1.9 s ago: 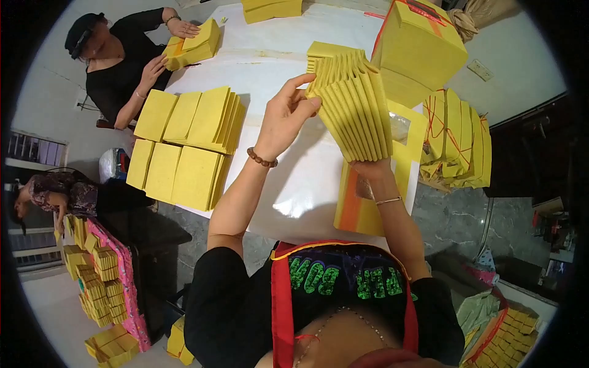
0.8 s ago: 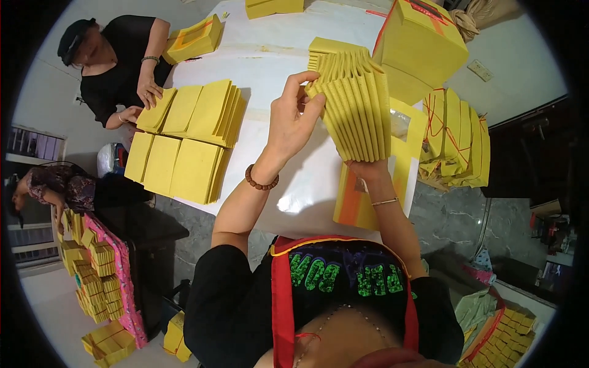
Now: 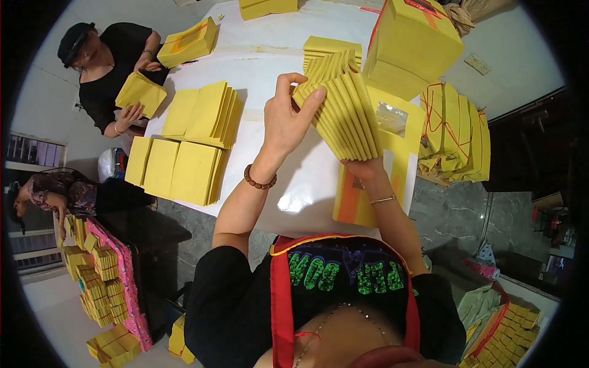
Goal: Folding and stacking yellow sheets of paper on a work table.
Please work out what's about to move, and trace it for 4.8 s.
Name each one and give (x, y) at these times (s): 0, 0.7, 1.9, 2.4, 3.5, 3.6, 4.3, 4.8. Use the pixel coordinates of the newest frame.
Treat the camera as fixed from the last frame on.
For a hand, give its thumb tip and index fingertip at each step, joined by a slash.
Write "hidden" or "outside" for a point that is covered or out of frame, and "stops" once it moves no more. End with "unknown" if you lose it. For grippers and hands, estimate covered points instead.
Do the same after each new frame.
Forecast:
stack of folded yellow paper: (341, 106) (338, 105) (299, 106) (302, 105) (314, 110) (315, 109) (299, 95) (299, 89)
left hand: (321, 93)/(303, 83) (324, 94)/(299, 88) (285, 117)/(278, 99) (290, 120)/(275, 95) (284, 117)/(267, 107) (285, 117)/(268, 109) (279, 92)/(285, 97) (252, 87)/(265, 89)
right hand: (371, 121)/(348, 113) (368, 122)/(346, 116) (321, 115)/(318, 87) (325, 122)/(321, 92) (353, 112)/(358, 91) (355, 114)/(361, 94) (321, 84)/(314, 91) (318, 78)/(311, 85)

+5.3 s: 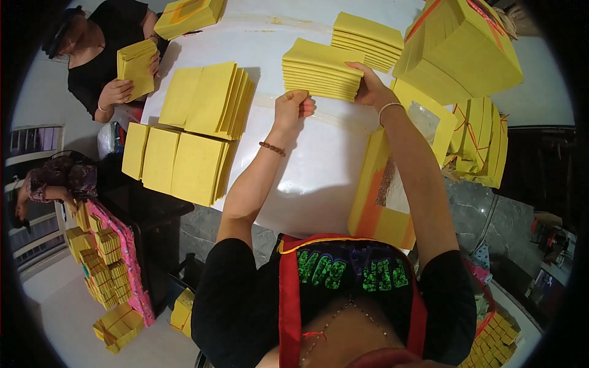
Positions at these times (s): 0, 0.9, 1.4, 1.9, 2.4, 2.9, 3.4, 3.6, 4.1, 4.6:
stack of folded yellow paper: (323, 70) (324, 55) (327, 58) (341, 76) (333, 87) (345, 80) (351, 69) (356, 63) (359, 63) (354, 62)
left hand: (307, 95)/(308, 96) (290, 81)/(299, 70) (286, 79)/(280, 66) (240, 78)/(281, 61) (306, 107)/(281, 64) (327, 73)/(309, 63) (336, 58)/(313, 49) (341, 53)/(316, 43) (364, 67)/(363, 39) (358, 78)/(362, 62)
right hand: (346, 61)/(337, 71) (368, 65)/(344, 63) (373, 78)/(349, 73) (385, 92)/(367, 82) (363, 92)/(363, 64) (367, 81)/(359, 84) (370, 67)/(366, 69) (374, 64)/(369, 69) (375, 63)/(373, 68) (364, 70)/(373, 58)

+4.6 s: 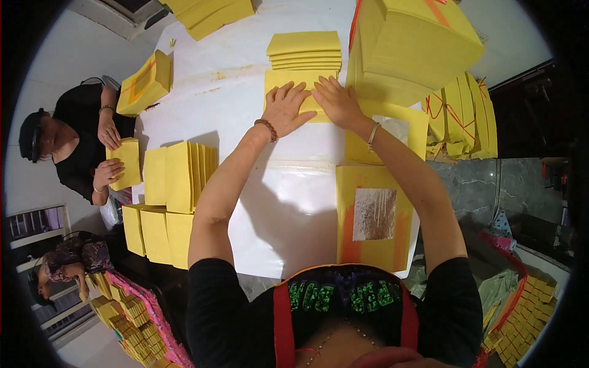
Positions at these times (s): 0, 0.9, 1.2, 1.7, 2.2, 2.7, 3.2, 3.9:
stack of yellow sheets with silver foil: (373, 216) (373, 216) (373, 216) (373, 216) (373, 216) (370, 210) (373, 171) (373, 171)
left hand: (310, 110)/(310, 92) (272, 92)/(258, 91) (270, 89)/(262, 90) (245, 94)/(247, 93) (310, 196)/(317, 179) (330, 214)/(333, 189) (352, 266)/(355, 252) (349, 249)/(349, 246)
right hand: (314, 99)/(321, 81) (298, 82)/(299, 62) (298, 85)/(303, 69) (298, 91)/(297, 70) (442, 195)/(426, 178) (415, 211)/(407, 190) (397, 242)/(392, 236) (421, 234)/(394, 232)

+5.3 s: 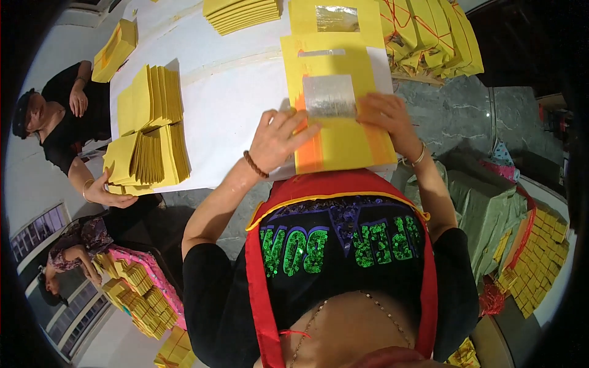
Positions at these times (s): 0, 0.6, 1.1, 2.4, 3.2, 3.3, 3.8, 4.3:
thin packet of yellow sheets: (336, 120) (329, 85) (330, 86) (331, 86) (328, 87) (329, 87) (333, 86) (245, 43)
left hand: (294, 132)/(315, 123) (299, 96)/(299, 98) (299, 95)/(283, 77) (342, 112)/(341, 74) (315, 130)/(319, 94) (313, 119)/(327, 86) (328, 100)/(331, 84) (240, 53)/(246, 36)
right hand: (370, 126)/(362, 115) (360, 100)/(362, 81) (359, 102)/(361, 85) (330, 109)/(335, 71) (324, 107)/(327, 75) (331, 98)/(330, 72) (358, 71)/(351, 50) (418, 78)/(409, 71)

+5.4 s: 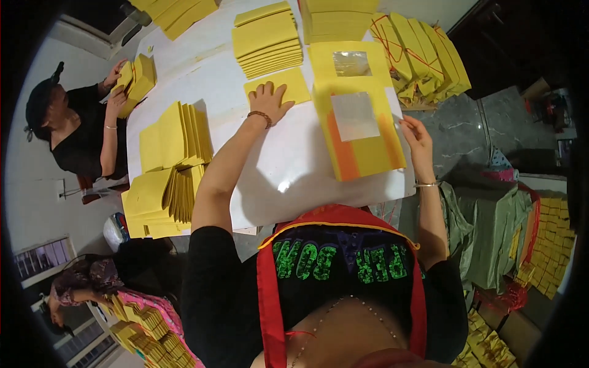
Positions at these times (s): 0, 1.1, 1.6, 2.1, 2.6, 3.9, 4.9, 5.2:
thin packet of yellow sheets: hidden hidden (374, 150) (369, 140) (373, 138) (361, 130) stops
left hand: (291, 102)/(283, 86) (346, 179)/(349, 161) (341, 160)/(338, 161) (335, 150)/(336, 153) (327, 148)/(339, 134) (330, 142)/(328, 148) (332, 147)/(325, 137) (370, 142)/(366, 115)
right hand: (405, 127)/(402, 118) (382, 133)/(377, 126) (396, 121)/(380, 129) (385, 134)/(379, 127) (385, 138)/(382, 127) (379, 129)/(381, 120) (379, 125)/(380, 123) (377, 125)/(378, 122)

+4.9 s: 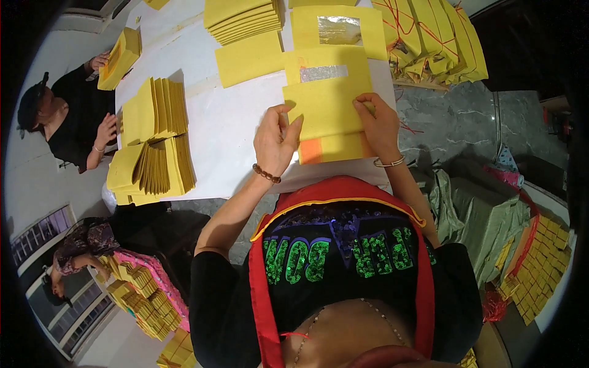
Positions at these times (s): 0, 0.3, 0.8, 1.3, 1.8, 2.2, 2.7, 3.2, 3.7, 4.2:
thin packet of yellow sheets: (329, 108) (328, 108) (328, 105) (326, 110) (324, 100) (238, 57) (248, 58) (249, 59) (248, 58) (248, 63)
left hand: (298, 124)/(292, 112) (344, 121)/(342, 91) (330, 119)/(333, 93) (328, 137)/(319, 100) (326, 107)/(333, 87) (246, 71)/(256, 48) (260, 72)/(266, 53) (272, 73)/(265, 51) (271, 66)/(263, 47) (317, 156)/(324, 129)
right hand: (358, 102)/(361, 100) (356, 103)/(358, 99) (324, 118)/(328, 85) (321, 123)/(326, 86) (398, 62)/(377, 45) (400, 86)/(383, 75) (380, 97)/(372, 86) (364, 112)/(364, 92) (356, 124)/(353, 103) (351, 120)/(350, 101)

